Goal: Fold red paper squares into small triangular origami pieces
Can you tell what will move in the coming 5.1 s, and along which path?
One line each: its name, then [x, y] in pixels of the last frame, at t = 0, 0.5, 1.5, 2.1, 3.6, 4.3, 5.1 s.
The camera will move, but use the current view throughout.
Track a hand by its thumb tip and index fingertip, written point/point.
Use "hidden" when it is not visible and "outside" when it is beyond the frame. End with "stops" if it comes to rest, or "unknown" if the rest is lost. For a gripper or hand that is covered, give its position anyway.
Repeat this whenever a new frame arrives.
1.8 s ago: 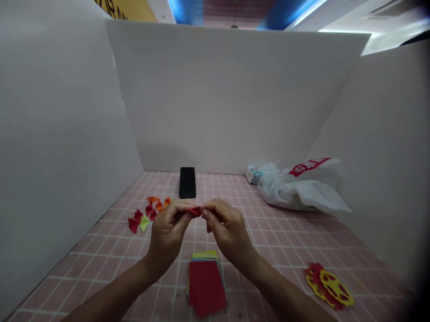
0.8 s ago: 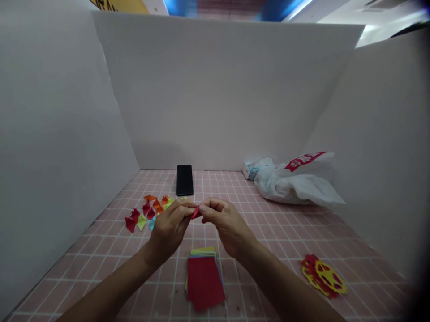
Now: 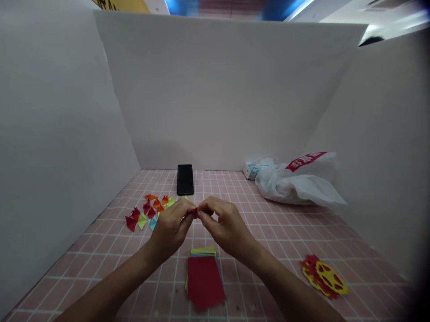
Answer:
small folded red origami paper: [195, 213] [195, 212] [196, 203] [195, 206] [197, 207] [192, 212] [198, 221]
left hand: [194, 212]/[199, 216] [193, 210]/[198, 212] [187, 206]/[191, 207] [189, 207]/[194, 208] [193, 205]/[190, 204] [192, 207]/[192, 205] [196, 210]/[196, 209]
right hand: [200, 212]/[199, 221] [201, 210]/[199, 218] [202, 203]/[202, 207] [199, 206]/[196, 211] [204, 215]/[210, 209] [192, 223]/[197, 226] [196, 209]/[201, 212]

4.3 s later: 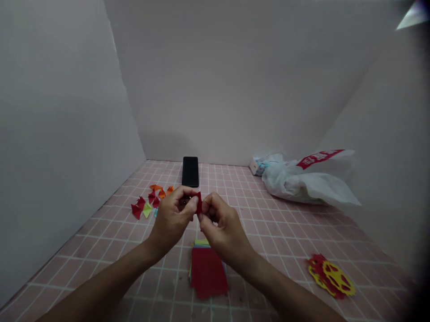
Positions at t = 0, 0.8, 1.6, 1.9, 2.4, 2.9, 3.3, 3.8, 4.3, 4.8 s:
small folded red origami paper: [199, 203] [205, 213] [204, 215] [204, 216] [204, 220] [205, 224] [206, 218] [210, 214] [202, 204] [204, 198]
left hand: [199, 198]/[199, 196] [204, 201]/[204, 200] [204, 202]/[203, 208] [205, 202]/[203, 207] [204, 206]/[202, 209] [205, 213]/[204, 215] [206, 208]/[202, 211] [206, 204]/[205, 207] [202, 197]/[201, 202] [202, 197]/[201, 199]
right hand: [199, 214]/[205, 217] [204, 200]/[208, 204] [204, 205]/[209, 209] [205, 204]/[208, 210] [204, 204]/[209, 211] [202, 206]/[211, 216] [206, 197]/[213, 213] [205, 205]/[208, 211] [201, 199]/[206, 203] [204, 200]/[205, 199]

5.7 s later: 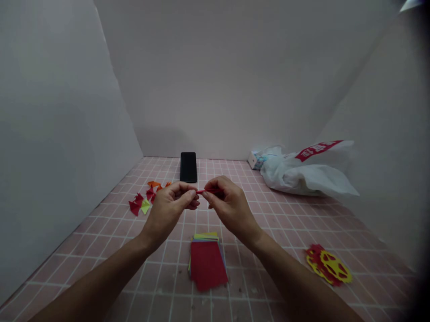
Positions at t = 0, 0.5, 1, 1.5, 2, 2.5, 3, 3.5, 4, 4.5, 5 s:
small folded red origami paper: [201, 191] [200, 193] [203, 191] [202, 192] [200, 191] [201, 193] [202, 194] [203, 195] [200, 205] stops
left hand: [198, 190]/[197, 190] [196, 194]/[195, 195] [198, 191]/[194, 195] [198, 196]/[194, 201] [199, 200]/[196, 194] [200, 200]/[202, 194] [200, 202]/[204, 194] [200, 205]/[204, 194] [203, 196]/[203, 195] stops

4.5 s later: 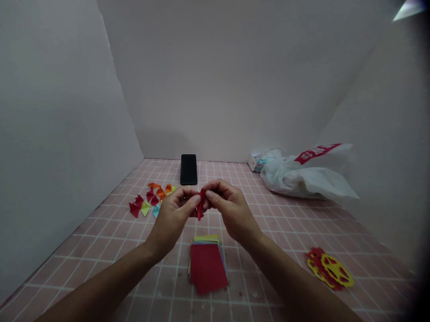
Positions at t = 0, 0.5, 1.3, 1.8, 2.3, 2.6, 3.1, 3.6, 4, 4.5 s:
small folded red origami paper: [200, 204] [200, 204] [200, 206] [200, 207] [199, 210] [199, 211] [199, 210] [201, 211] [201, 214] [202, 216]
left hand: [202, 196]/[202, 198] [201, 196]/[201, 196] [202, 196]/[202, 198] [202, 196]/[200, 201] [201, 198]/[200, 201] [203, 199]/[201, 205] [201, 200]/[200, 205] [203, 202]/[201, 206] [203, 203]/[202, 207] [205, 205]/[204, 209]
right hand: [205, 192]/[204, 192] [201, 195]/[204, 194] [202, 193]/[204, 196] [200, 195]/[203, 198] [201, 195]/[203, 201] [200, 197]/[203, 201] [203, 197]/[201, 201] [202, 196]/[203, 201] [199, 196]/[204, 202] [199, 195]/[207, 203]

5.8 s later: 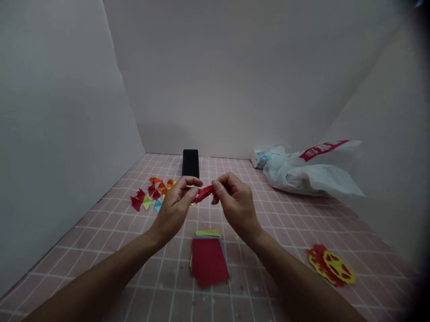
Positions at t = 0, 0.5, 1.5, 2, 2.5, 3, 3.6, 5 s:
small folded red origami paper: [204, 193] [203, 188] [196, 188] [195, 191] [194, 192] [194, 194] [203, 184] [204, 189]
left hand: [198, 185]/[202, 185] [205, 193]/[203, 189] [198, 184]/[190, 180] [198, 186]/[193, 184] [200, 188]/[195, 186] [200, 190]/[195, 185] [203, 190]/[199, 185] [197, 193]/[200, 194]
right hand: [213, 182]/[216, 192] [213, 181]/[216, 192] [201, 192]/[203, 201] [196, 197]/[199, 205] [200, 190]/[202, 201] [195, 197]/[199, 196] [204, 190]/[206, 191] [208, 193]/[206, 197]

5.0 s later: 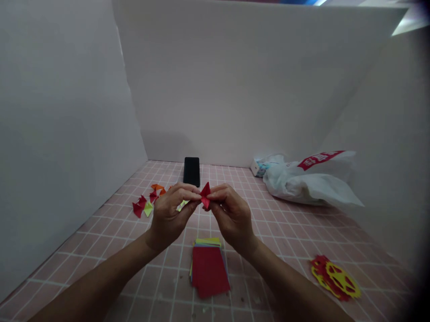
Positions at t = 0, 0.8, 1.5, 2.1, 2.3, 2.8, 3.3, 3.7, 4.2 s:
small folded red origami paper: [205, 196] [203, 194] [205, 198] [209, 204] stops
left hand: [199, 199]/[202, 201] [200, 199]/[201, 198] [205, 198]/[200, 195] [210, 205]/[205, 194] [210, 206]/[205, 195] [207, 198]/[206, 208] [207, 200]/[206, 207] stops
right hand: [209, 200]/[207, 204] [204, 200]/[206, 200] [205, 195]/[207, 203] [208, 190]/[209, 196] stops

